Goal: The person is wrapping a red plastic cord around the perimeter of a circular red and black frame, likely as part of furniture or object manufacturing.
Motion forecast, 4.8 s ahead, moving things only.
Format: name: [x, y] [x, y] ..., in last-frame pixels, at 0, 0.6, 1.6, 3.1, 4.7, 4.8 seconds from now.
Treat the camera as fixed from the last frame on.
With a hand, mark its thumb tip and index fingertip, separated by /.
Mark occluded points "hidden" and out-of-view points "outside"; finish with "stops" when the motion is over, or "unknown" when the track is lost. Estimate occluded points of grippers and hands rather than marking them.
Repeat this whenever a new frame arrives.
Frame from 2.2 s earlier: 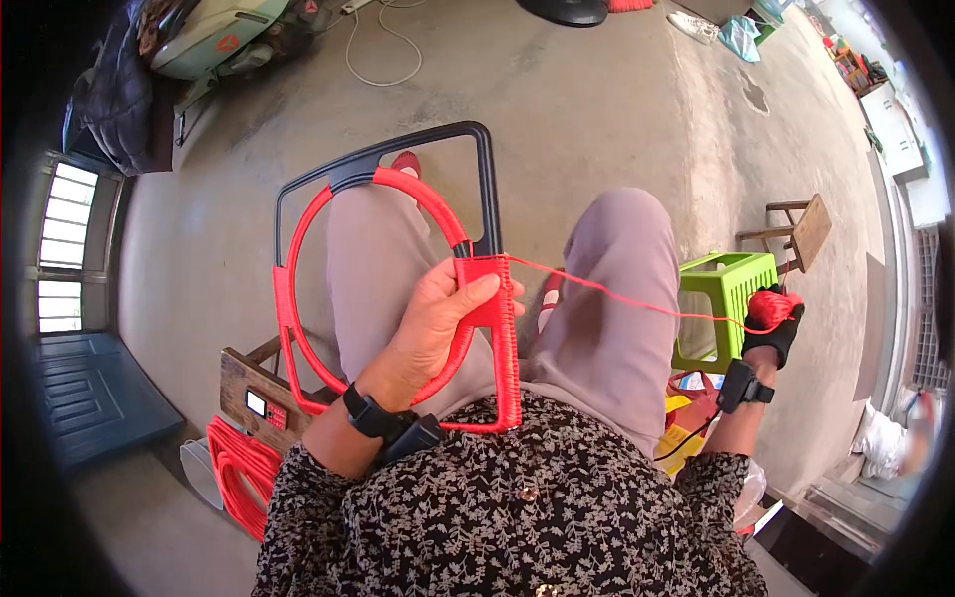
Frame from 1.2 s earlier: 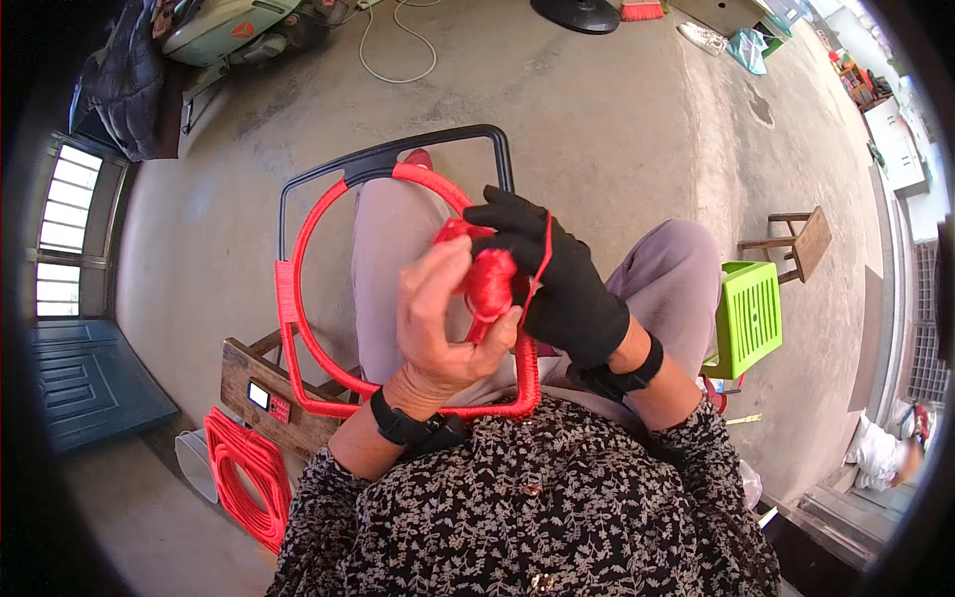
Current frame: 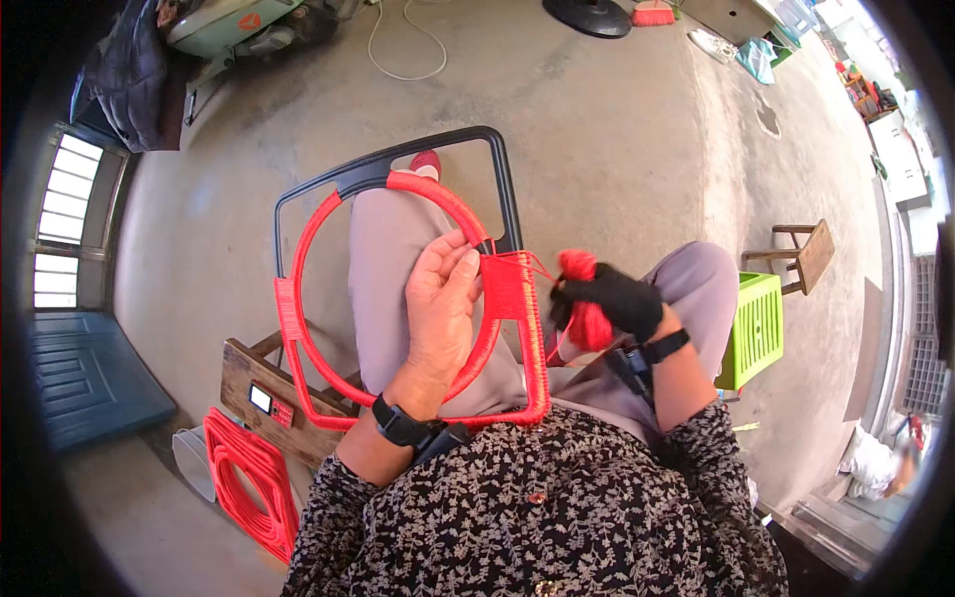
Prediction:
bundle of red plastic cord: [585, 303] [822, 265] [621, 259] [443, 229] [578, 266] [570, 270]
left hand: [470, 255]/[469, 232] [463, 253]/[463, 235] [491, 252]/[518, 254] [472, 250]/[480, 242] [487, 253]/[493, 245] [488, 252]/[494, 245]
right hand: [564, 285]/[554, 295] [825, 272]/[829, 256] [647, 217]/[636, 222] [537, 241]/[520, 231] [588, 237]/[571, 233] [566, 246]/[552, 246]

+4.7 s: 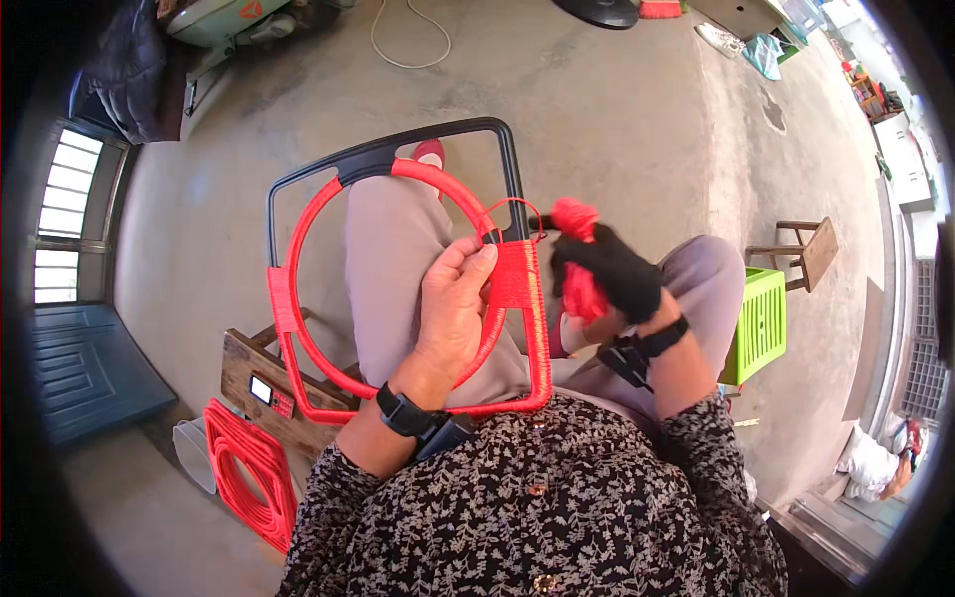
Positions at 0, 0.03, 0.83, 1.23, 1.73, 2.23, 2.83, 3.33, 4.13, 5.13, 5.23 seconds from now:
bundle of red plastic cord: [579, 261] [570, 265] [654, 256] [582, 334] [454, 245] [610, 239] [737, 225] [576, 265] [572, 248] [574, 275] [574, 275]
left hand: [487, 247]/[493, 239] [488, 246]/[494, 238] [502, 245]/[511, 247] [486, 246]/[503, 242] [469, 254]/[445, 221] [482, 245]/[489, 234] [496, 251]/[504, 241] [480, 241]/[490, 236] [495, 247]/[533, 253] [510, 270]/[502, 260] [505, 268]/[500, 260]
right hand: [589, 233]/[572, 229] [567, 241]/[552, 241] [645, 238]/[631, 236] [600, 346]/[585, 316] [586, 193]/[586, 149] [610, 239]/[610, 222] [739, 205]/[738, 206] [570, 231]/[554, 233] [554, 221]/[556, 234] [547, 244]/[547, 256] [547, 246]/[546, 256]

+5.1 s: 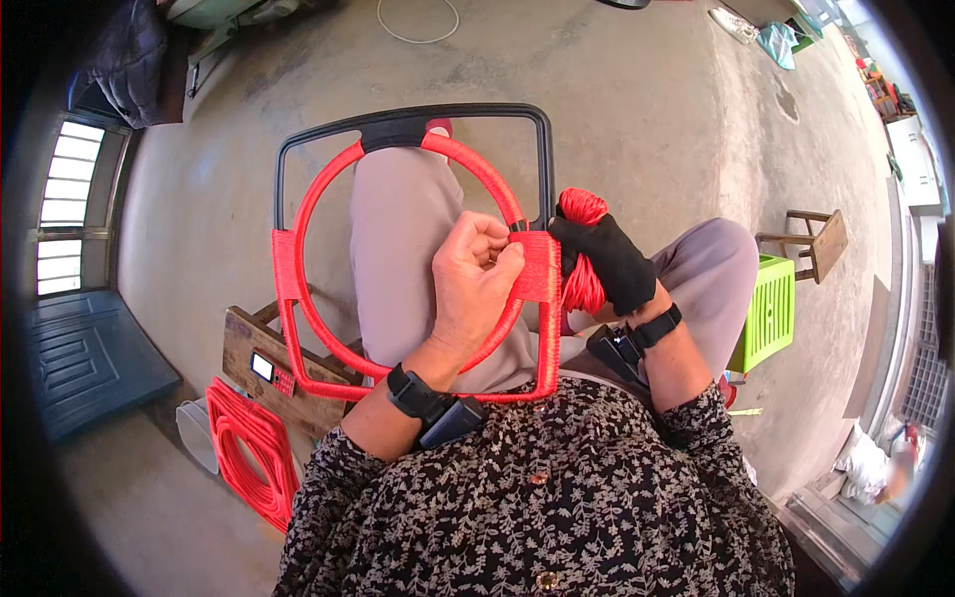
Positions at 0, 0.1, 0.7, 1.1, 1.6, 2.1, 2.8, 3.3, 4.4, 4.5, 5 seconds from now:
bundle of red plastic cord: [582, 251] [582, 251] [593, 258] [677, 242] [486, 181] [467, 207] [690, 226] [606, 247] [716, 249] [595, 294] [485, 237]
left hand: [515, 244]/[507, 234] [510, 242]/[505, 234] [515, 219]/[519, 218] [507, 220]/[520, 225] [483, 229]/[481, 200] [503, 237]/[513, 220] [501, 225]/[501, 204] [498, 226]/[494, 219] [496, 226]/[517, 220] [499, 227]/[515, 221] [495, 240]/[473, 203]
right hand: [554, 219]/[554, 231] [554, 220]/[553, 231] [568, 225]/[561, 235] [685, 198]/[676, 193] [588, 189]/[580, 172] [536, 235]/[525, 222] [720, 192]/[690, 176] [591, 208]/[575, 214] [723, 253]/[710, 230] [605, 303]/[593, 267] [547, 204]/[560, 151]

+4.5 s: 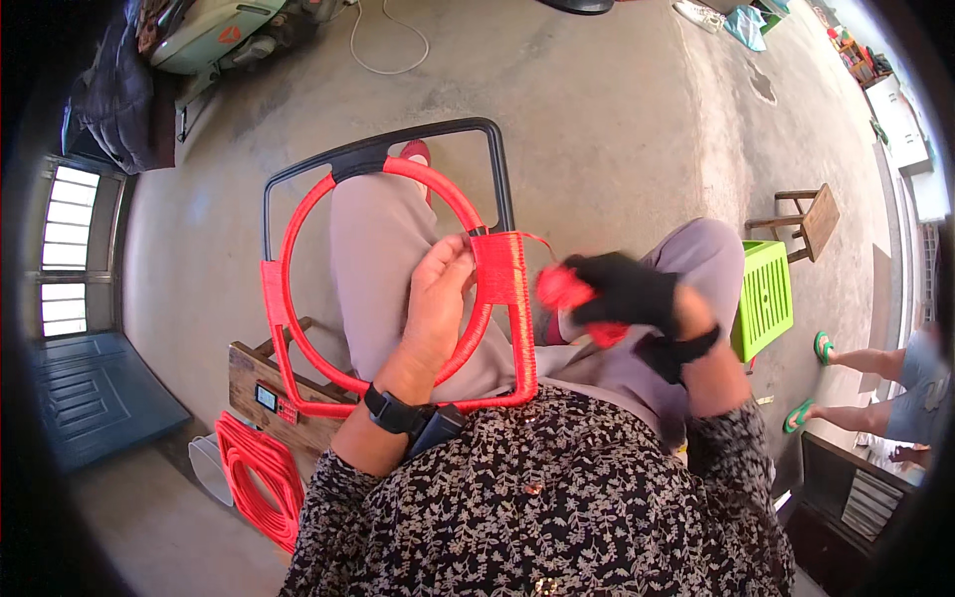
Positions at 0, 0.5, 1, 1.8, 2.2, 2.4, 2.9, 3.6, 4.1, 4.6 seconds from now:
bundle of red plastic cord: [576, 301] [449, 255] [574, 215] [609, 237] [599, 238] [612, 228] [617, 227] [426, 224] [665, 166] [548, 249]
left hand: [470, 245]/[487, 237] [461, 257]/[434, 224] [466, 238]/[471, 227] [464, 231]/[471, 229] [464, 231]/[471, 230] [469, 229]/[499, 235] [460, 229]/[486, 223] [463, 243]/[464, 219] [456, 233]/[463, 216] [462, 236]/[466, 228]
right hand: [586, 309]/[572, 275] [512, 216]/[518, 163] [588, 213]/[581, 179] [605, 209]/[593, 214] [613, 195]/[594, 196] [633, 182]/[619, 189] [601, 202]/[612, 192] [513, 231]/[511, 233] [701, 181]/[678, 162] [537, 226]/[523, 234]

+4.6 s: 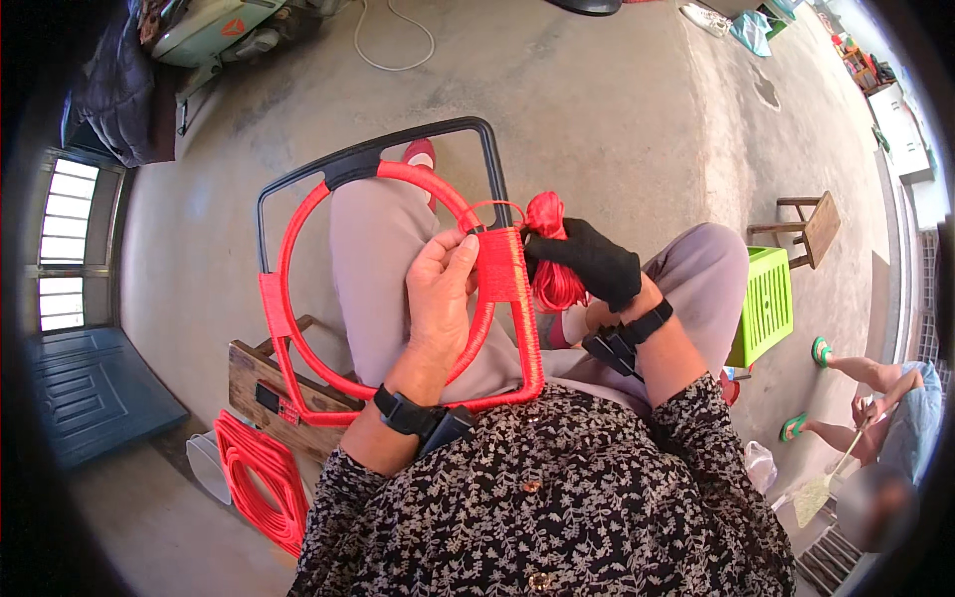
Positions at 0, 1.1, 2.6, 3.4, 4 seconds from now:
bundle of red plastic cord: [552, 254] [553, 252] [561, 248] [637, 252] [468, 275]
left hand: [467, 240]/[471, 232] [494, 265]/[476, 254] [478, 238]/[480, 235] [473, 252]/[485, 241] [479, 270]/[447, 232]
right hand: [541, 232]/[527, 239] [527, 244]/[529, 254] [534, 236]/[530, 242] [635, 276]/[629, 246] [473, 272]/[459, 223]

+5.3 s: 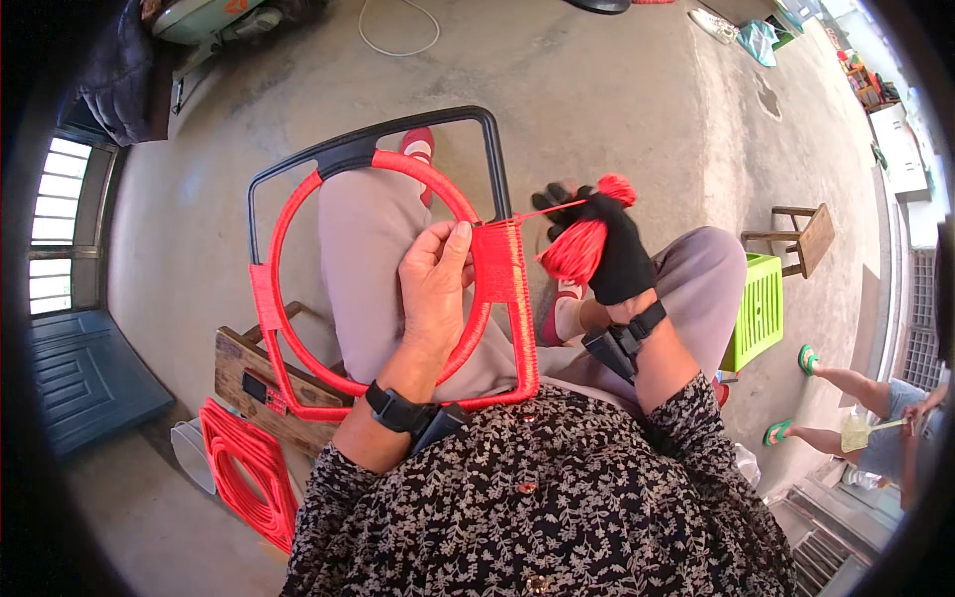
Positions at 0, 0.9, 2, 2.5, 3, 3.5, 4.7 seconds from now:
bundle of red plastic cord: [585, 234] [486, 207] [440, 220] [478, 208] [553, 206] [548, 234] [528, 213]
left hand: [461, 227]/[467, 227] [463, 234]/[427, 195] [464, 240]/[468, 225] [465, 233]/[472, 219] [480, 235]/[460, 185] [517, 253]/[528, 228] [514, 244]/[513, 228]
right hand: [596, 195]/[580, 194] [524, 196]/[511, 163] [544, 165]/[542, 165] [518, 225]/[507, 213] [559, 228]/[554, 199] [571, 270]/[564, 233] [531, 236]/[543, 227]

